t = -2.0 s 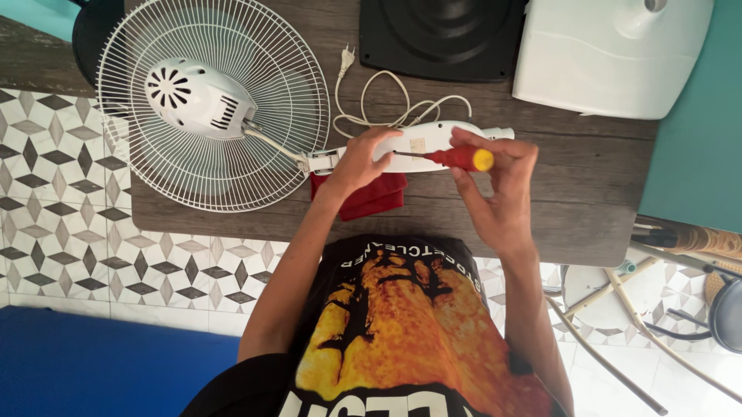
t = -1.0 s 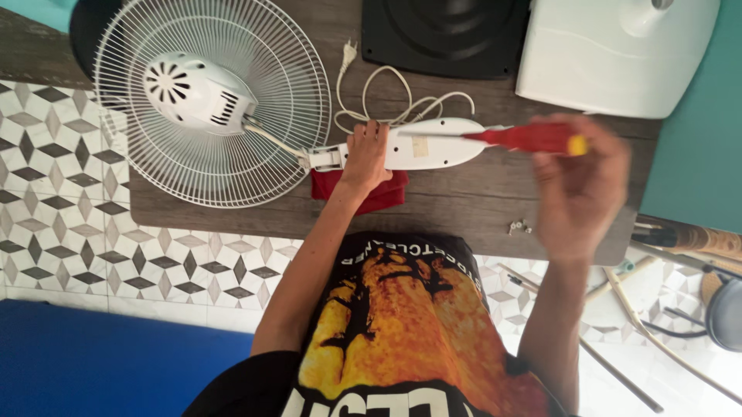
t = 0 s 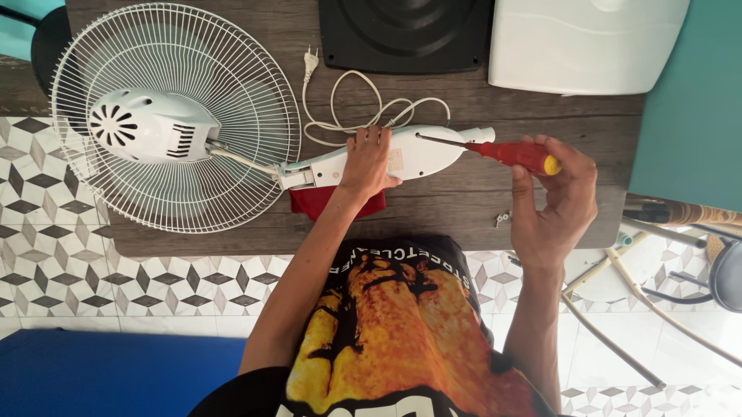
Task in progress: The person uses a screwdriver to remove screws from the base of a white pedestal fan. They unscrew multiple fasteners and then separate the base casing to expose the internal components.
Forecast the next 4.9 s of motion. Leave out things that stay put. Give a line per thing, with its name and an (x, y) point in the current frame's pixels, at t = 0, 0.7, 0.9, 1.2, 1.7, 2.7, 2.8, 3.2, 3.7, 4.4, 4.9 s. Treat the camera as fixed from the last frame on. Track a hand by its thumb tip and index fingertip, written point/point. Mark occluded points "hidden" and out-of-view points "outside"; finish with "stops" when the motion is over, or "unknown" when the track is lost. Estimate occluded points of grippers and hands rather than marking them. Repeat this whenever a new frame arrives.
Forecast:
red screwdriver with yellow cap: (496, 151) (490, 150) (484, 152) (474, 155) (471, 144) (478, 144) (474, 142) (476, 146) (484, 154) (483, 148) (478, 149)
right hand: (516, 165)/(549, 143) (509, 165)/(539, 143) (502, 167)/(527, 147) (483, 169)/(510, 157) (483, 147)/(505, 149) (487, 153)/(522, 130) (481, 149)/(501, 130) (485, 155)/(524, 126) (493, 162)/(541, 165) (494, 156)/(527, 157) (489, 153)/(521, 153)

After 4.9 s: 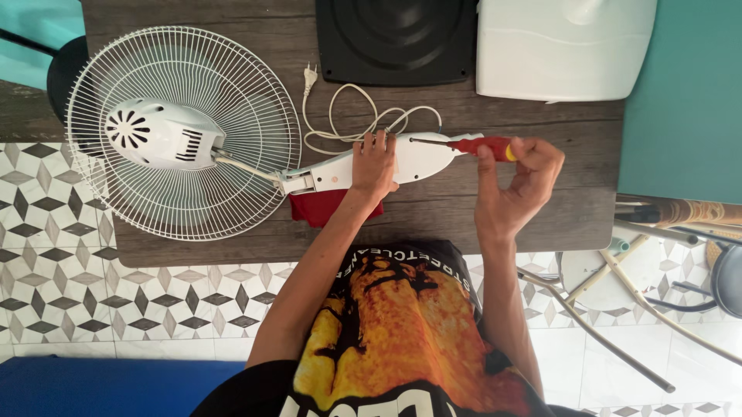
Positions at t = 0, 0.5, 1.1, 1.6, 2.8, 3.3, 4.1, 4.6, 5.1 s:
red screwdriver with yellow cap: (470, 146) (469, 152) (470, 182) (463, 217) (433, 234) stops
white pedestal fan: (226, 158) (227, 159) (228, 155) (225, 152) (228, 145) (225, 141) stops
left hand: (392, 187)/(391, 138) (392, 188)/(388, 139) (388, 185)/(388, 145) (384, 182)/(388, 147) (380, 171)/(392, 146) (377, 170)/(390, 145) stops
right hand: (480, 150)/(509, 148) (482, 155)/(509, 158) (487, 199)/(514, 199) (492, 252)/(500, 232) (442, 259)/(441, 264) (447, 257)/(441, 258) (443, 265)/(433, 268) (450, 271)/(435, 271) (439, 270)/(449, 267)

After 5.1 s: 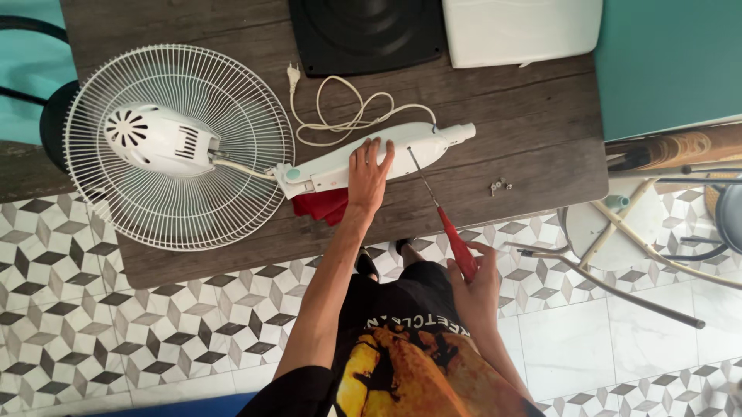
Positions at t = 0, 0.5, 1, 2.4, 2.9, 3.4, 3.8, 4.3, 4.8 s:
right hand: (460, 255)/(469, 252) (457, 254)/(455, 256) (466, 252)/(447, 261) (440, 261)/(448, 252) (450, 251)/(443, 248) (454, 249)/(433, 248) (446, 248)/(443, 246) (440, 258)/(453, 239) (446, 255)/(439, 259)

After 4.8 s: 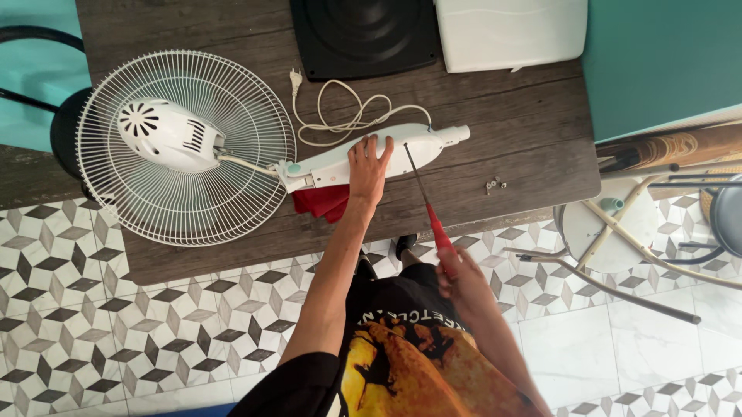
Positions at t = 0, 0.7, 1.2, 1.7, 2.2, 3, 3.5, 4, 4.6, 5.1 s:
red screwdriver with yellow cap: (431, 214) (428, 216) (438, 210) (444, 203) (441, 209) (440, 207) (438, 214) stops
right hand: (447, 250)/(440, 255) (444, 252)/(440, 251) (457, 241)/(438, 243) (455, 238)/(470, 225) (451, 243)/(460, 238) (454, 242)/(462, 239) (461, 245)/(438, 248) (474, 251)/(457, 252) (474, 254)/(467, 247) (462, 255)/(463, 245)

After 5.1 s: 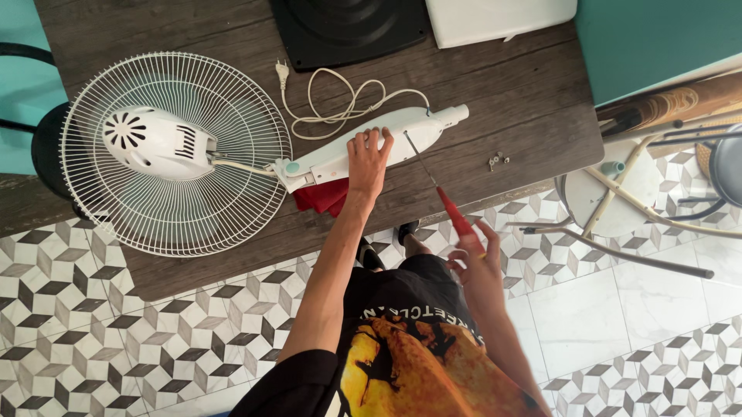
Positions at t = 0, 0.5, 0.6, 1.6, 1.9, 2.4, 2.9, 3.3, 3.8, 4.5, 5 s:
right hand: (469, 240)/(468, 228) (457, 242)/(475, 222) (464, 240)/(478, 223) (452, 238)/(465, 229) (470, 224)/(447, 230) (456, 222)/(435, 235) (454, 229)/(454, 229) (467, 223)/(448, 230) (464, 229)/(442, 234) (460, 208)/(448, 215) (461, 211)/(449, 217)

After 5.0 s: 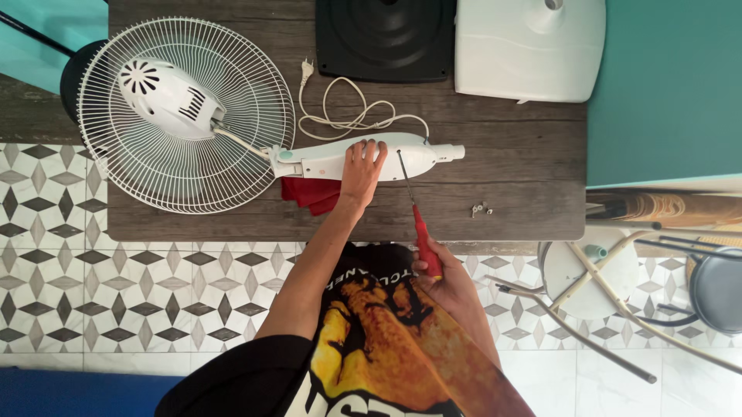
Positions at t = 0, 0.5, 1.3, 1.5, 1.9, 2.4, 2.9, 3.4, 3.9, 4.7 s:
red screwdriver with yellow cap: (417, 215) (420, 217) (433, 200) (433, 209) (433, 233) (486, 253) (480, 285) (483, 278) (419, 257) (423, 238)
small metal screw: hidden hidden (426, 114) (427, 123) (426, 139) (454, 185) (473, 209) hidden hidden hidden
left hand: (368, 168)/(381, 142) (368, 167)/(381, 144) (387, 177)/(386, 126) (396, 165)/(394, 127) (422, 141)/(434, 143) (457, 185)/(453, 188) (472, 210)/(471, 205) (449, 208)/(453, 203) (380, 177)/(386, 128) (371, 171)/(384, 133)
right hand: (432, 240)/(420, 243) (435, 241)/(422, 242) (430, 231)/(434, 229) (430, 239)/(435, 239) (430, 264)/(434, 264) (473, 278)/(477, 278) (468, 302)/(470, 306) (475, 297)/(473, 299) (429, 278)/(422, 283) (439, 256)/(430, 262)

